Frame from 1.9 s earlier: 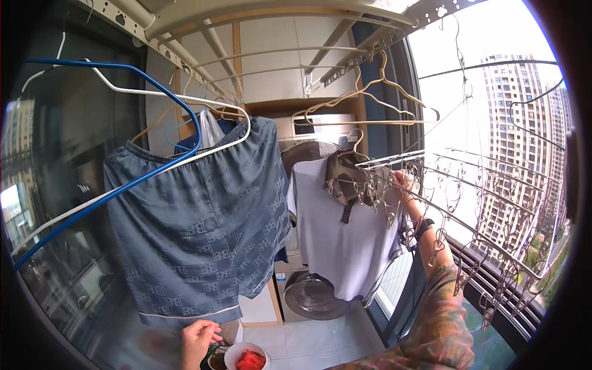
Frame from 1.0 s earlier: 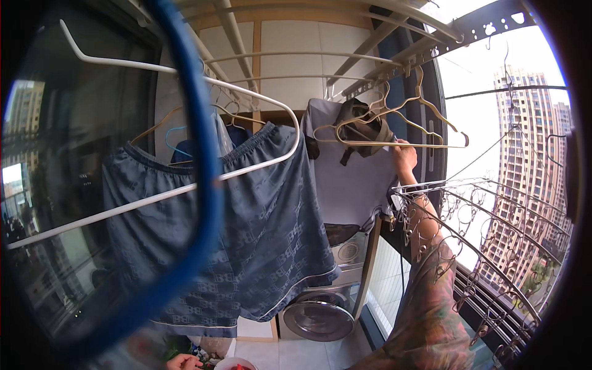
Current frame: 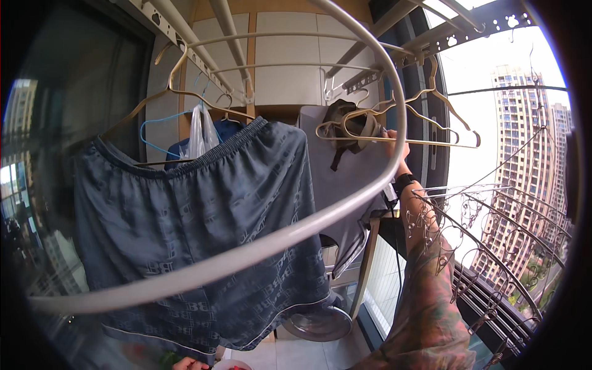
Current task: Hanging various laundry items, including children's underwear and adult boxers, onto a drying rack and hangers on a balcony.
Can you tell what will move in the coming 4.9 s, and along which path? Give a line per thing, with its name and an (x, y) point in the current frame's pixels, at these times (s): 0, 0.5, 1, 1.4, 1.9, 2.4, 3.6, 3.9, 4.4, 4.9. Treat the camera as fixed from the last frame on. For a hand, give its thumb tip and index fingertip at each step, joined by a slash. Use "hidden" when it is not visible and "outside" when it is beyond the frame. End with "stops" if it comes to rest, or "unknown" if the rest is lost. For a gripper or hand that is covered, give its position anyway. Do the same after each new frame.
grey polo shirt on a hanger: (350, 180) (346, 193) (340, 186) (342, 195) (359, 214) (359, 214) (359, 214) hidden hidden hidden
left hand: (198, 363)/(202, 364) (200, 368)/(204, 367) outside outside/(214, 369) outside outside unknown
right hand: (382, 133)/(384, 135) (386, 127)/(389, 133) (380, 131)/(382, 134) (386, 151)/(395, 135) outside/(310, 367) outside unknown

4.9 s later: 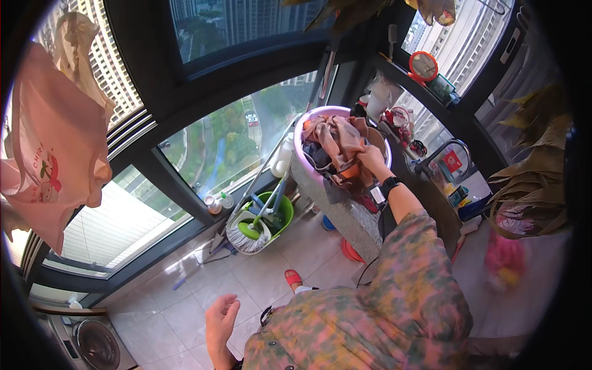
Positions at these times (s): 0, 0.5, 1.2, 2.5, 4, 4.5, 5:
dark brown garment: (318, 154) (347, 145) hidden (364, 128) (401, 91) (366, 110) (412, 77)
pink garment with orange patch: (344, 141) (383, 97) (330, 149) (312, 149) (317, 146) (320, 137) (323, 126)
left hand: (236, 304)/(234, 299) (241, 288)/(238, 282) (272, 255)/(268, 249) (308, 173)/(303, 167) (332, 160)/(325, 156) (330, 141)/(319, 132) (365, 136)/(356, 122)
right hand: (358, 155)/(360, 144) (409, 88)/(402, 86) (338, 170)/(342, 148) (316, 179)/(313, 156) (428, 75)/(426, 68) (386, 88)/(378, 81) (446, 53)/(438, 49)

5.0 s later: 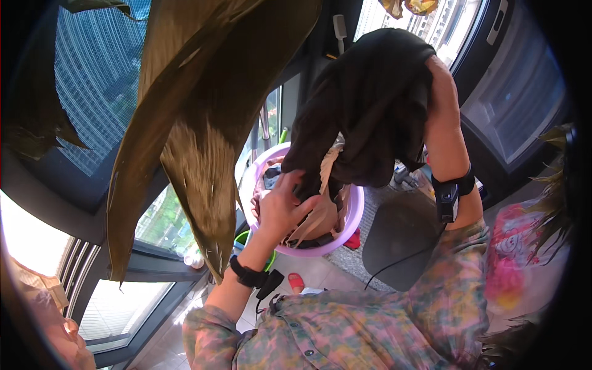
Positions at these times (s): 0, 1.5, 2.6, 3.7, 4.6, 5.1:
dark brown garment: (370, 106) (359, 114) (260, 200) (271, 271) (347, 346) outside
left hand: (317, 197)/(301, 178) (254, 134)/(301, 108) (249, 232)/(253, 213) (240, 252)/(221, 231) (372, 362)/(384, 344) outside
right hand: (423, 54)/(407, 47) (448, 83)/(432, 66) (327, 156)/(324, 143) (359, 288)/(345, 271) outside/(392, 351) outside

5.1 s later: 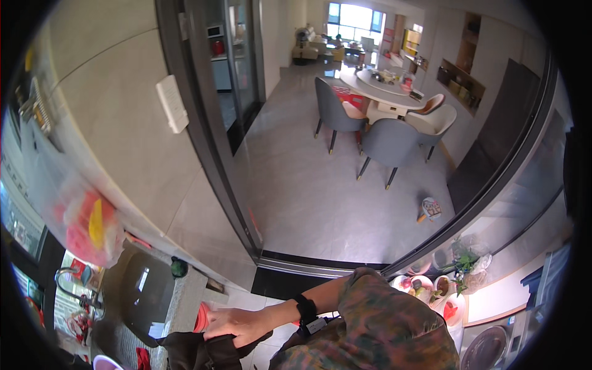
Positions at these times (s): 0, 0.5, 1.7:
dark brown garment: (204, 353) (246, 320) (250, 314)
right hand: (228, 343)/(210, 337) (260, 306)/(248, 303) (243, 309)/(240, 304)

